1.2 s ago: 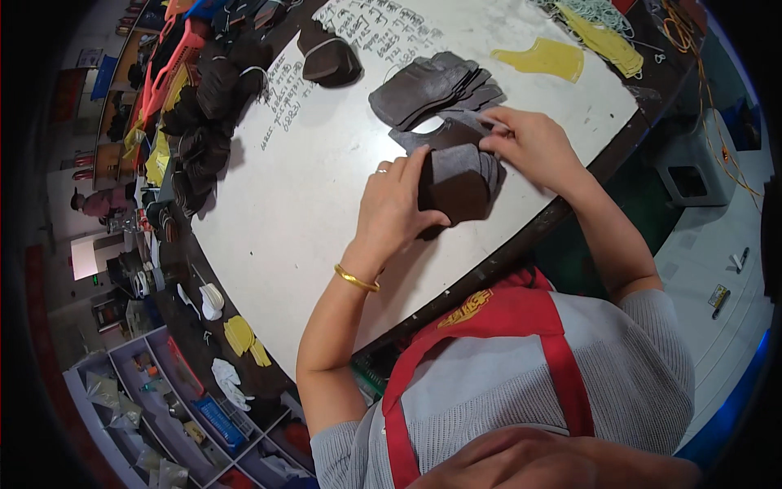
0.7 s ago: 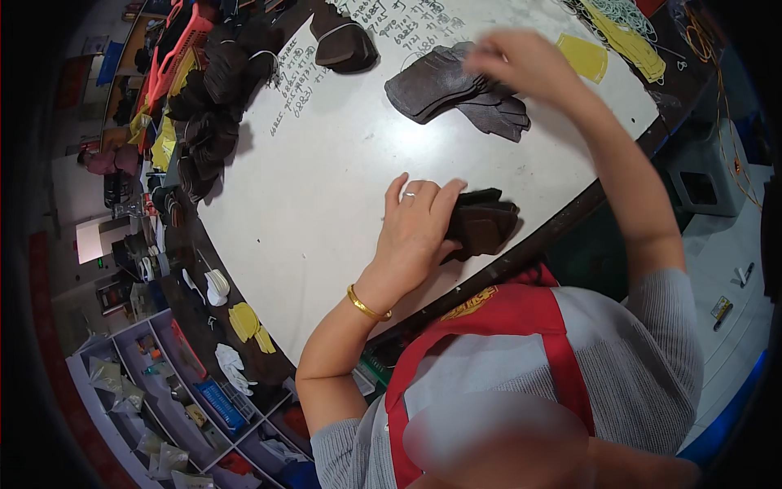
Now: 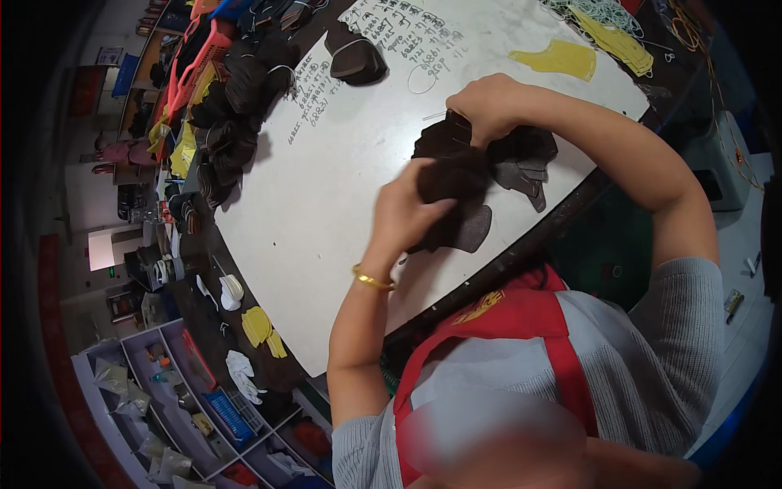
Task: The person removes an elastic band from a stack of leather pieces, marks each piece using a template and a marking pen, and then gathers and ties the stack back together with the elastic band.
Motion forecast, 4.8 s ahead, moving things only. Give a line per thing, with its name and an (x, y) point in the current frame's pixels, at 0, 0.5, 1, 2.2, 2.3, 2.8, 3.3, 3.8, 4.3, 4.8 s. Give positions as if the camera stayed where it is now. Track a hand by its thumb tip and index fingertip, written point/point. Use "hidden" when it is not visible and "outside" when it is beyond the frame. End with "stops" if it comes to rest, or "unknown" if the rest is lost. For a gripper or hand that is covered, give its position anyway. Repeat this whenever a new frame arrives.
stack of dark brown leather pieces: (452, 183) (408, 169) (385, 128) (386, 192) (417, 207) (412, 174) (437, 178) (412, 215) (426, 229) (427, 233)
single dark brown leather piece: (523, 159) (523, 159) (530, 156) (488, 109) (447, 104) hidden hidden hidden hidden hidden
silver marking pen: (459, 114) (414, 104) hidden hidden hidden (493, 104) (479, 100) (464, 97) (470, 267) (493, 238)
left hand: (446, 202)/(425, 166) (419, 161)/(391, 144) (393, 151)/(364, 107) (372, 218)/(360, 175) (391, 230)/(383, 186) (399, 204)/(379, 177) (431, 212)/(382, 150) (417, 225)/(411, 192) (385, 239)/(424, 206) (402, 262)/(430, 213)
right hand: (484, 153)/(471, 117) (400, 121)/(415, 133) (529, 130)/(529, 105) (494, 115)/(491, 102) (456, 104)/(441, 91) (466, 88)/(440, 87) (421, 109)/(402, 110) (419, 92)/(401, 101) (466, 263)/(478, 253) (459, 223)/(467, 213)

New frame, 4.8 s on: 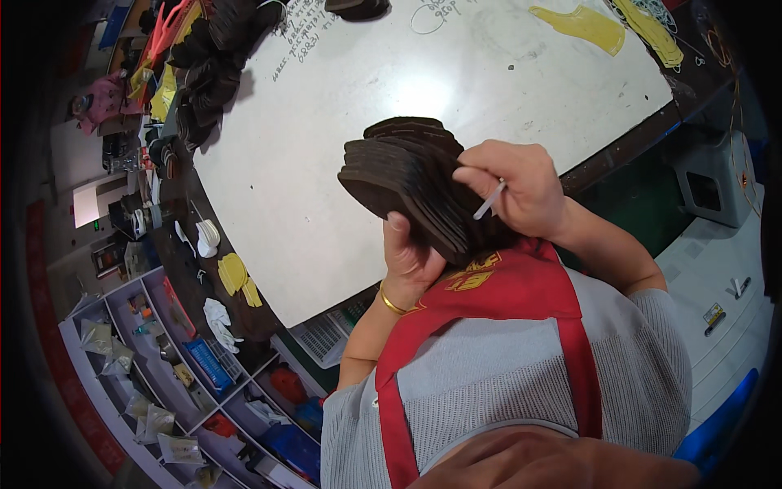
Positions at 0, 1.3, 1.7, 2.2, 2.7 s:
stack of dark brown leather pieces: (415, 186) (415, 171) (433, 199) (352, 190) (420, 166)
silver marking pen: (490, 199) hidden hidden (496, 183) (483, 119)
white elastic band: (428, 18) hidden hidden (369, 209) (421, 205)
left hand: (384, 216)/(420, 164) (403, 200)/(406, 148) (423, 249)/(416, 163) (332, 206)/(352, 162) (415, 186)/(407, 139)
right hand: (453, 178)/(462, 168) (427, 147)/(402, 135) (443, 140)/(446, 147) (510, 199)/(499, 200) (469, 209)/(413, 110)

